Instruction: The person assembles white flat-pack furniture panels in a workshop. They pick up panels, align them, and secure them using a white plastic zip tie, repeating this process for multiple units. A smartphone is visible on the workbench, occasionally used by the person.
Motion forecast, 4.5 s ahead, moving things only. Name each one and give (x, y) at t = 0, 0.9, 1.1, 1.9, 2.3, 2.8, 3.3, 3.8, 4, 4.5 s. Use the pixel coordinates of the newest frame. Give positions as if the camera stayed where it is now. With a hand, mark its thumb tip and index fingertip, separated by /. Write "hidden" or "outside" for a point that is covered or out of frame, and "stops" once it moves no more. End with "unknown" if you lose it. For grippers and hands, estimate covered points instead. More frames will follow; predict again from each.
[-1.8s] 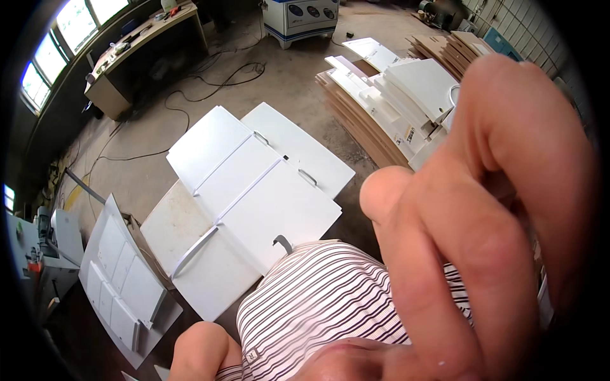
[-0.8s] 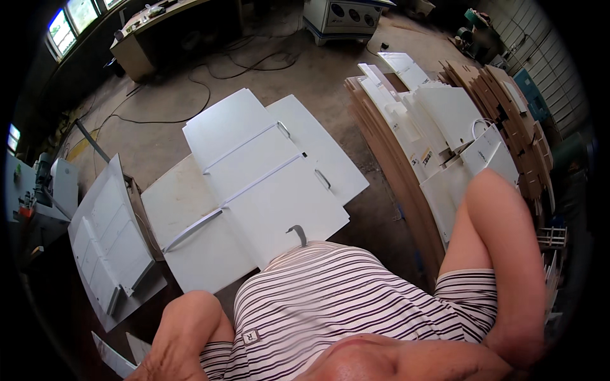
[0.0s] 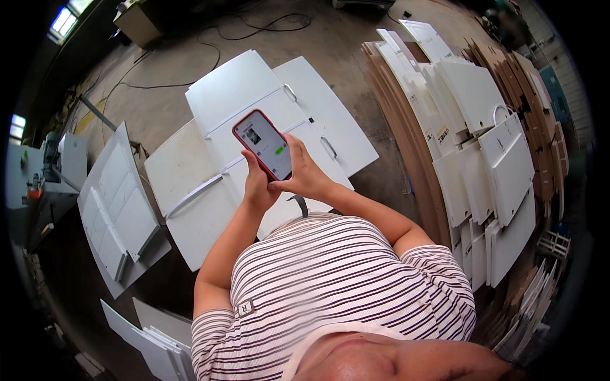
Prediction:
smartphone in red case: (264, 146) (342, 136) stops
strapped bundle of white panels: (250, 124) (268, 144) (266, 147) (217, 217) (178, 213) (127, 239) (111, 246) (102, 220) (101, 237) (101, 237)
left hand: (245, 150)/(277, 140) (257, 228)/(266, 233) (264, 230)/(266, 236) (218, 266)/(219, 262) (184, 266)/(182, 269) (144, 284)/(150, 287) (125, 283)/(132, 285) (116, 265)/(116, 262) (126, 278)/(126, 274) (178, 327)/(182, 327)
right hand: (275, 186)/(285, 137) (339, 163)/(349, 149) (329, 171)/(342, 162) (288, 217)/(288, 220) (234, 181)/(239, 189) (157, 204)/(175, 205) (135, 215)/(147, 214) (136, 186)/(144, 185) (126, 193)/(130, 191) (138, 286)/(140, 284)

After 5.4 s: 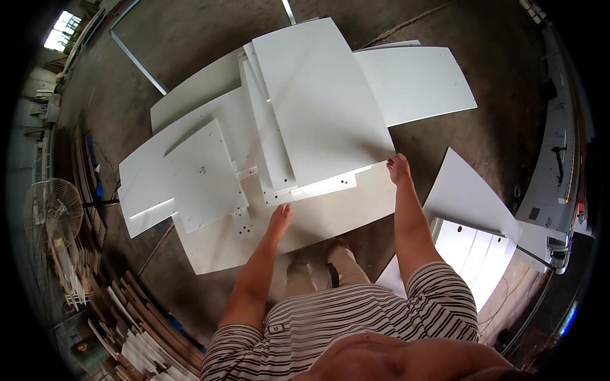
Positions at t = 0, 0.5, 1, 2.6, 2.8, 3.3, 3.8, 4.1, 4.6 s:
large plain white panel: (322, 100) (321, 118) (308, 198) (324, 378) outside hidden hidden hidden hidden
small white panel with label: hidden hidden (349, 106) (349, 106) (349, 106) (349, 106) (349, 106) (338, 97) (313, 98)
left hand: (289, 206)/(291, 210) (269, 189)/(268, 198) (250, 249)/(258, 255) (302, 356)/(301, 348) (320, 326)/(316, 323) (260, 241)/(259, 245) (276, 196)/(280, 201) (311, 141)/(310, 144) (287, 136)/(293, 150)
right hand: (391, 155)/(392, 157) (373, 197)/(373, 195) (371, 232)/(368, 239) outside (317, 379)/(318, 380) (335, 277)/(337, 276) (381, 164)/(384, 166) (391, 117)/(393, 120) (378, 143)/(377, 138)

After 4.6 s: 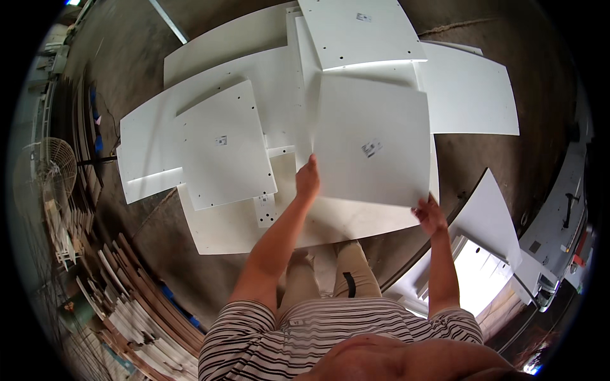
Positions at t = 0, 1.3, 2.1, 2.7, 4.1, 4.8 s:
small white panel with label: (372, 143) (207, 143) (207, 142) (203, 146) (206, 97) (206, 97)
small white panel with label and holes: (362, 21) (364, 28) (362, 34) (352, 49) (231, 147) (231, 147)
large notched white panel with holes: (319, 81) (319, 81) (319, 81) (319, 81) (364, 88) (332, 207)
left hand: (313, 158)/(315, 174) (263, 166)/(248, 149) (261, 168)/(248, 153) (266, 167)/(250, 151) (311, 154)/(306, 159) (250, 222)/(261, 228)
right hand: (420, 200)/(419, 189) (418, 67)/(419, 68) (422, 53)/(421, 55) (383, 113)/(380, 112) (398, 163)/(422, 160) (378, 258)/(369, 260)

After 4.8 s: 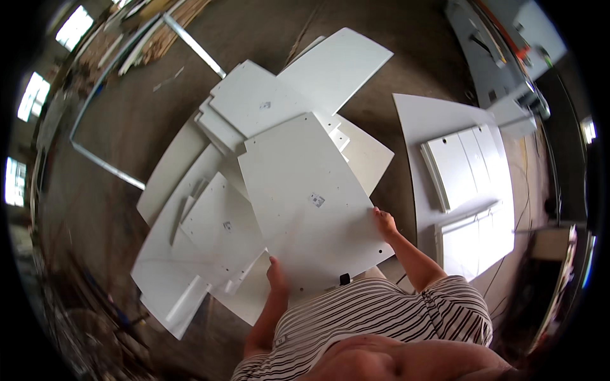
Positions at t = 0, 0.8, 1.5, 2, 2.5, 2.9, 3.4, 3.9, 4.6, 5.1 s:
large notched white panel with holes: (310, 200) (416, 236) (431, 313) (439, 314) (439, 298) (436, 298) (420, 319) (415, 322) (414, 314) (411, 311)
left hand: (272, 258)/(284, 261) (359, 209)/(353, 218) (426, 271)/(421, 269) (409, 283)/(411, 277) (404, 270)/(403, 266) (410, 278)/(410, 273) (396, 310)/(395, 306) (389, 319)/(388, 314) (386, 314)/(389, 308) (383, 311)/(386, 305)
right hand: (375, 208)/(375, 218) (422, 304)/(409, 304) (399, 352)/(389, 352) (406, 344)/(410, 354) (400, 344)/(410, 352) (398, 350)/(390, 342) (381, 371)/(375, 364) (377, 374)/(369, 372) outside outside

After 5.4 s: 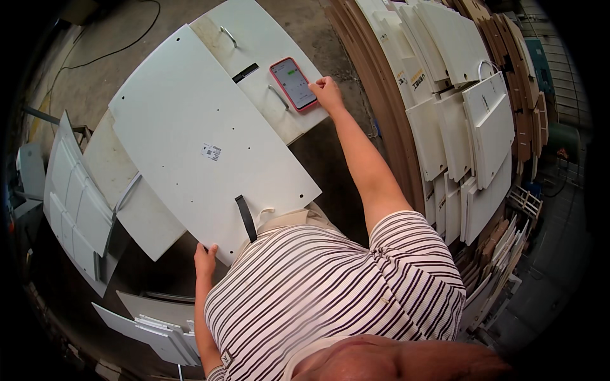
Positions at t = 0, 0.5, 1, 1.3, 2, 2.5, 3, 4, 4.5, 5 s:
smartphone in red case: (294, 85) (294, 85) (294, 85) (294, 85) (294, 85) (294, 85) (294, 85) (287, 97) stops
white plastic strap: (128, 190) (128, 190) (128, 190) (128, 190) (128, 190) (128, 190) (128, 190) (133, 185) (183, 154) (185, 124)
left hand: (215, 247)/(208, 243) (216, 245)/(209, 241) (217, 244)/(210, 241) (217, 243)/(210, 241) (218, 243)/(211, 240) (219, 243)/(212, 240) (219, 243)/(213, 240) (112, 192)/(122, 180) (130, 216)/(141, 223) (121, 215)/(116, 207)
right hand: (309, 85)/(319, 82) (293, 90)/(315, 80) (305, 86)/(313, 80) (308, 88)/(312, 81) (309, 97)/(310, 85) (295, 100)/(308, 86) (298, 87)/(306, 86) (294, 130)/(293, 127) (231, 97)/(230, 92) (260, 72)/(257, 69)

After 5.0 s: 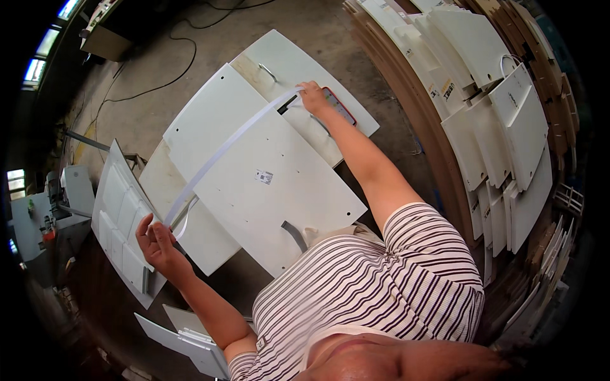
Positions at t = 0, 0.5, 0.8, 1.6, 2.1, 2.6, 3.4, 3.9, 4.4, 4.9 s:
large notched white panel with holes: (261, 174) (261, 174) (261, 174) (278, 159) (278, 158) (280, 157) (249, 138) (241, 132) stops
white plastic strap: (229, 143) (227, 144) (217, 128) (242, 139) (243, 138) (244, 136) (220, 113) (210, 107) stops
white plastic strap: hidden hidden hidden hidden hidden hidden hidden (187, 215) (190, 201) (203, 175)
left hand: (155, 223)/(151, 215) (180, 223)/(163, 215) (213, 241)/(195, 235) (275, 244)/(274, 240) (281, 254)/(291, 250) (284, 253)/(295, 252) (247, 232)/(257, 236) (239, 216)/(242, 221) (170, 214)/(177, 203) (164, 217)/(178, 227)
right hand: (301, 90)/(298, 87) (290, 101)/(290, 89) (332, 159)/(338, 149) (359, 164)/(361, 170) (361, 163)/(365, 169) (361, 161)/(366, 167) (328, 140)/(337, 149) (311, 159)/(318, 152) (309, 158)/(315, 153) (249, 123)/(245, 111)

